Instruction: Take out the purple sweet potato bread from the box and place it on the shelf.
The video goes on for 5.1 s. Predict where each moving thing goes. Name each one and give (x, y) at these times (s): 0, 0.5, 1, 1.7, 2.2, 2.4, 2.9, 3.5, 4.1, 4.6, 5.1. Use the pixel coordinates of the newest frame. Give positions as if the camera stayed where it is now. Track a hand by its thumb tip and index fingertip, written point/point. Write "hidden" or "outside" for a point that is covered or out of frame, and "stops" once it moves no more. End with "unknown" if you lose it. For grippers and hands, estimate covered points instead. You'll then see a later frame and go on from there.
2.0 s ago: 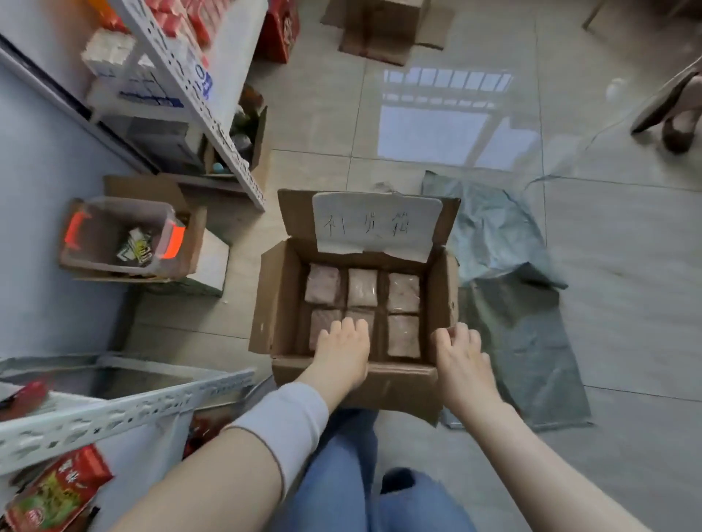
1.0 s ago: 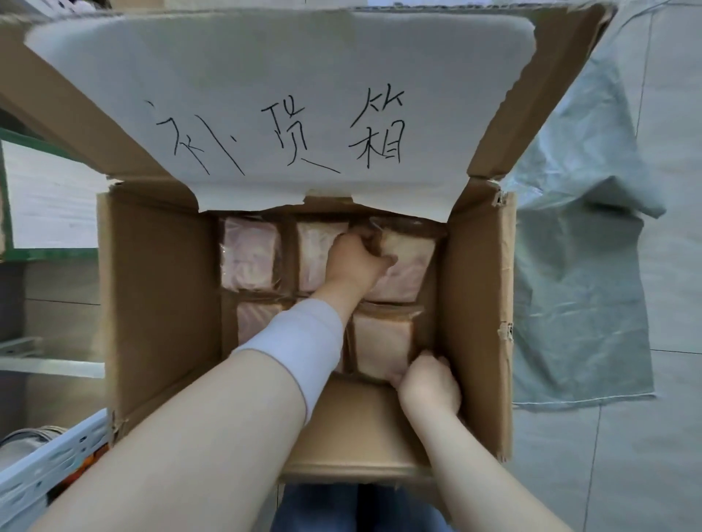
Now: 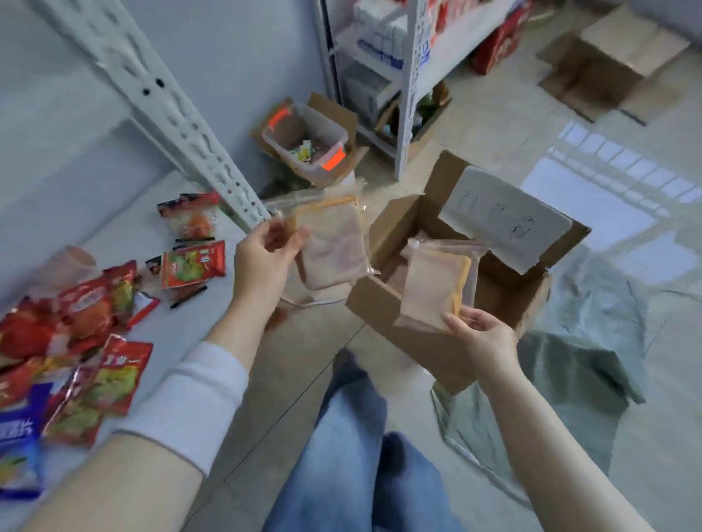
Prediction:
packaged purple sweet potato bread: (331, 241) outside outside outside outside outside stops
packaged purple sweet potato bread: (435, 287) outside outside outside outside outside stops
packaged purple sweet potato bread: (451, 268) (451, 268) (451, 268) (451, 268) (451, 268) (451, 268) (451, 268) (451, 268) (451, 268) (453, 276) (435, 245)
packaged purple sweet potato bread: (435, 288) (435, 288) (435, 288) (435, 288) (435, 288) (435, 288) (435, 288) (435, 288) (435, 288) (430, 302) (471, 294)
left hand: (307, 225)/(299, 223) outside outside outside outside outside outside (414, 310)/(429, 274) (452, 267)/(444, 253) (455, 268)/(438, 251) (437, 243)/(421, 236)
right hand: (442, 308)/(448, 307) outside outside outside outside outside outside (495, 366)/(508, 330) (424, 304)/(439, 314) (422, 310)/(429, 324) (469, 312)/(482, 315)

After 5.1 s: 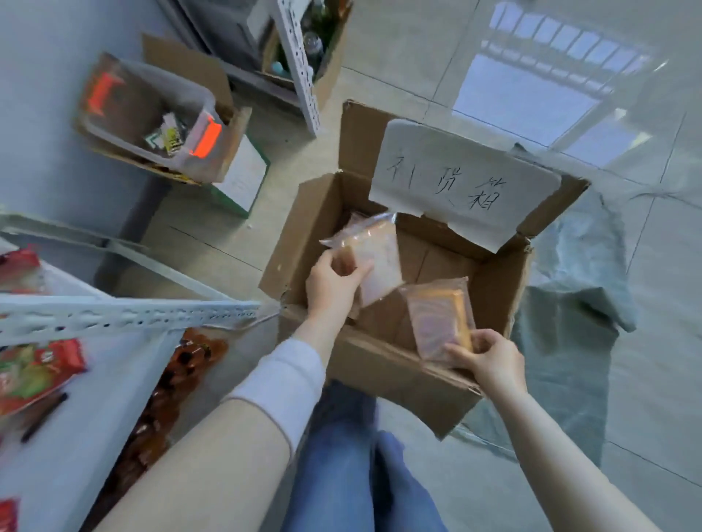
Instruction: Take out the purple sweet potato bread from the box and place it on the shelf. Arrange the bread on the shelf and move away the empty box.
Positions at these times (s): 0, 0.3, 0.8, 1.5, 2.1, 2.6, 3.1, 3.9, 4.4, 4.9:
packaged purple sweet potato bread: (371, 259) outside hidden hidden hidden hidden hidden hidden hidden hidden
packaged purple sweet potato bread: (439, 321) (324, 446) hidden hidden hidden hidden hidden hidden hidden hidden
packaged purple sweet potato bread: (353, 223) (353, 223) (353, 223) (353, 223) (353, 223) (353, 223) (353, 223) (368, 240) (378, 252) (319, 268)
packaged purple sweet potato bread: (348, 281) (348, 281) (348, 281) (348, 281) (348, 281) (348, 281) (348, 281) (352, 298) (390, 309) (421, 327)
left hand: (372, 260)/(347, 249) outside unknown
right hand: (441, 344)/(459, 339) (342, 472)/(364, 454) unknown

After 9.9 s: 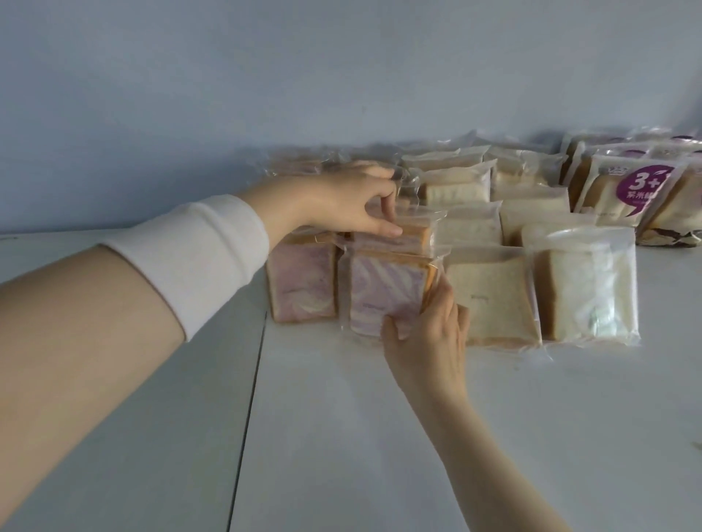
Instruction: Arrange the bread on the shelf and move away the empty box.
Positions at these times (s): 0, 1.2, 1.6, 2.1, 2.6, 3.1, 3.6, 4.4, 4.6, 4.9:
packaged purple sweet potato bread: (400, 236) (386, 215) (377, 212) stops
packaged purple sweet potato bread: (389, 294) (375, 269) (379, 269) (381, 264) (387, 285) stops
packaged white bread: (490, 298) (490, 298) (490, 298) (490, 298) (490, 298) (472, 281) (466, 243) (459, 247) (463, 248) (483, 254)
packaged white bread: (588, 289) (588, 289) (588, 289) (588, 289) (588, 289) (588, 289) (588, 289) (588, 289) (588, 289) (573, 290)
left hand: (400, 230)/(388, 221) (391, 248)/(402, 184) (295, 263)/(209, 222) (293, 268)/(271, 234) (373, 242)/(355, 178) (468, 214)/(456, 204) (494, 190)/(484, 171) (452, 236)/(472, 173) (449, 236)/(471, 169) (590, 235)/(554, 178)
right hand: (389, 319)/(435, 267) (371, 273)/(412, 228) (366, 278)/(416, 236) (364, 276)/(420, 235) (449, 322)/(469, 240) (470, 317)/(481, 233) (483, 276)/(483, 215) (468, 264)/(492, 201) (549, 280)/(594, 214) (576, 306)/(612, 257)

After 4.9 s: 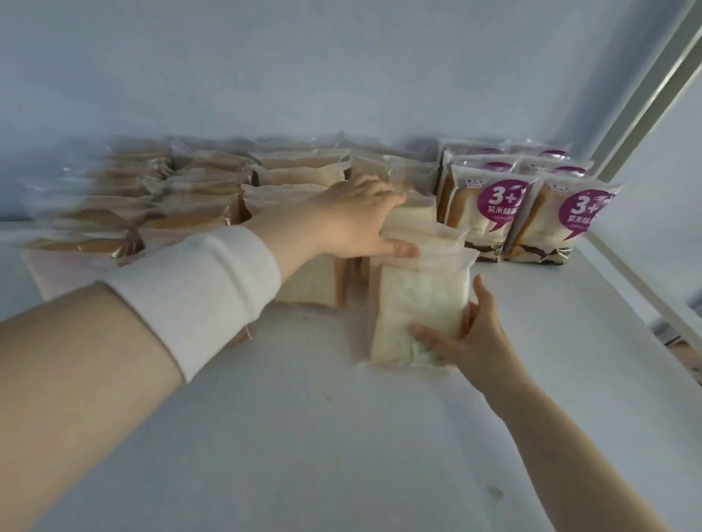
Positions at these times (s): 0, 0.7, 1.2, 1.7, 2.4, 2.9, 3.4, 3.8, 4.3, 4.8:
packaged purple sweet potato bread: (192, 302) (192, 302) (192, 302) (192, 302) (192, 302) (214, 276) (203, 277) (198, 272) (190, 292) hidden
packaged white bread: (313, 280) (313, 280) (313, 280) (313, 280) (313, 280) (299, 265) (296, 260) (294, 254) (312, 266) (312, 266)
packaged white bread: (419, 309) (409, 271) (400, 257) (399, 259) (406, 248) (412, 250) stops
left hand: (417, 252)/(403, 187) (454, 209)/(422, 187) (449, 202)/(425, 174) (429, 235)/(431, 169) (318, 263)/(253, 168) (240, 318)/(172, 254) (250, 303)/(196, 227) (244, 295)/(187, 225) (250, 302)/(208, 226) (509, 199)/(503, 139)
right hand: (410, 328)/(464, 274) (401, 295)/(434, 242) (392, 274)/(441, 230) (396, 294)/(440, 239) (395, 295)/(451, 236) (315, 309)/(327, 237) (278, 291)/(300, 231) (273, 284)/(297, 230) (329, 299)/(326, 242) (508, 270)/(555, 220)

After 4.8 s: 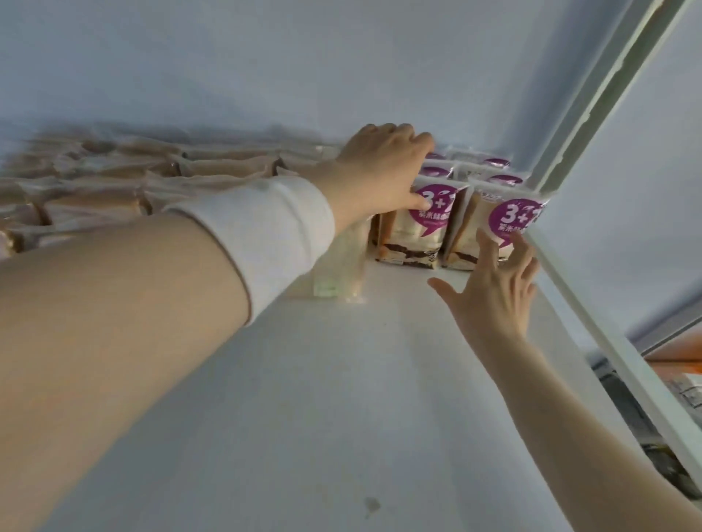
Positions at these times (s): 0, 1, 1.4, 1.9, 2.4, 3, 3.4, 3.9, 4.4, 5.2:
3+2 purple rice bread pack: (496, 227) (491, 228) (472, 226) (471, 226) (467, 227) (478, 227) (478, 227) hidden hidden hidden
left hand: (430, 202)/(429, 142) (444, 215)/(449, 159) (437, 209)/(442, 152) (475, 225)/(487, 161) (476, 217)/(480, 161) (481, 345)/(485, 283) outside outside outside outside
right hand: (434, 276)/(482, 228) (470, 237)/(521, 206) (452, 236)/(467, 206) (460, 262)/(468, 236) (458, 258)/(468, 233) (554, 395)/(585, 346) outside unknown

